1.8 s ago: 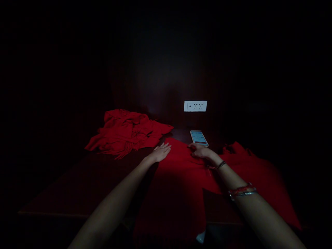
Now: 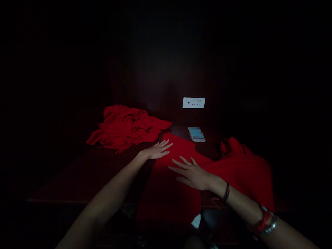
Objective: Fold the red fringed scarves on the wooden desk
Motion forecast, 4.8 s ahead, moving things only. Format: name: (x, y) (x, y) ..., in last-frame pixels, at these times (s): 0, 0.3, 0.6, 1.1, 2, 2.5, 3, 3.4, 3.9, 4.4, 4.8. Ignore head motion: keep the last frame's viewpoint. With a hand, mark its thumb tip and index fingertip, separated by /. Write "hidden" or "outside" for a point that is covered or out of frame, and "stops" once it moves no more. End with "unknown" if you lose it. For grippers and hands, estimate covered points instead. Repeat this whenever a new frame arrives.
red fringed scarf: (179, 166) (180, 166) (182, 161) (181, 164) (182, 160) stops
right hand: (177, 180)/(169, 168) (195, 178)/(187, 165) (193, 150)/(191, 146) (195, 156)/(195, 148) (204, 137)/(206, 137) (217, 156)/(217, 146) (239, 125)/(241, 119) (198, 146)/(198, 139) (204, 144)/(205, 145) (194, 145)/(193, 143) (194, 144)/(192, 142)

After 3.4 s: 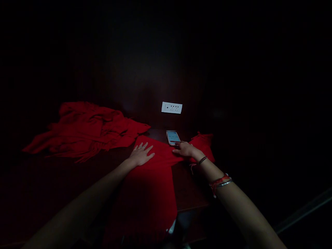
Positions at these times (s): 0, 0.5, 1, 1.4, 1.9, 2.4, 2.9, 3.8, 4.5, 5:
right hand: (175, 150)/(175, 143) (181, 148)/(181, 148) (171, 149)/(171, 147) (172, 148)/(169, 146) (175, 148)/(176, 145) (172, 163)/(171, 159) (175, 161)/(170, 157) (166, 164)/(161, 157) (156, 170)/(159, 161) (169, 153)/(168, 153)

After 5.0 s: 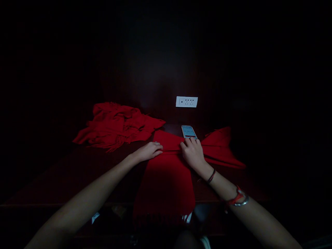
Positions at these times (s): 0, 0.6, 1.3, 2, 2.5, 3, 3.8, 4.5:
red fringed scarf: (173, 157) (174, 157) (176, 159) (174, 157) (175, 159) (175, 160) (177, 162) (177, 162)
left hand: (162, 152)/(161, 153) (162, 154)/(160, 154) (161, 156)/(162, 156) (162, 154)/(162, 156) (159, 157)/(161, 159) (165, 160)/(171, 155) (177, 151)/(177, 144) (179, 154)/(181, 147)
right hand: (183, 147)/(182, 146) (204, 146)/(201, 144) (239, 152)/(235, 151) (183, 158)/(179, 157) (186, 157)/(181, 158) (190, 170)/(186, 171) (192, 171)/(186, 161) (196, 166)/(192, 156)

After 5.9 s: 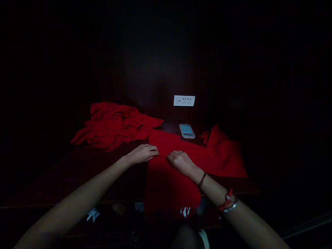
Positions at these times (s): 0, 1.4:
left hand: (156, 156)/(159, 156) (172, 154)/(170, 143)
right hand: (169, 160)/(169, 160) (179, 158)/(175, 152)

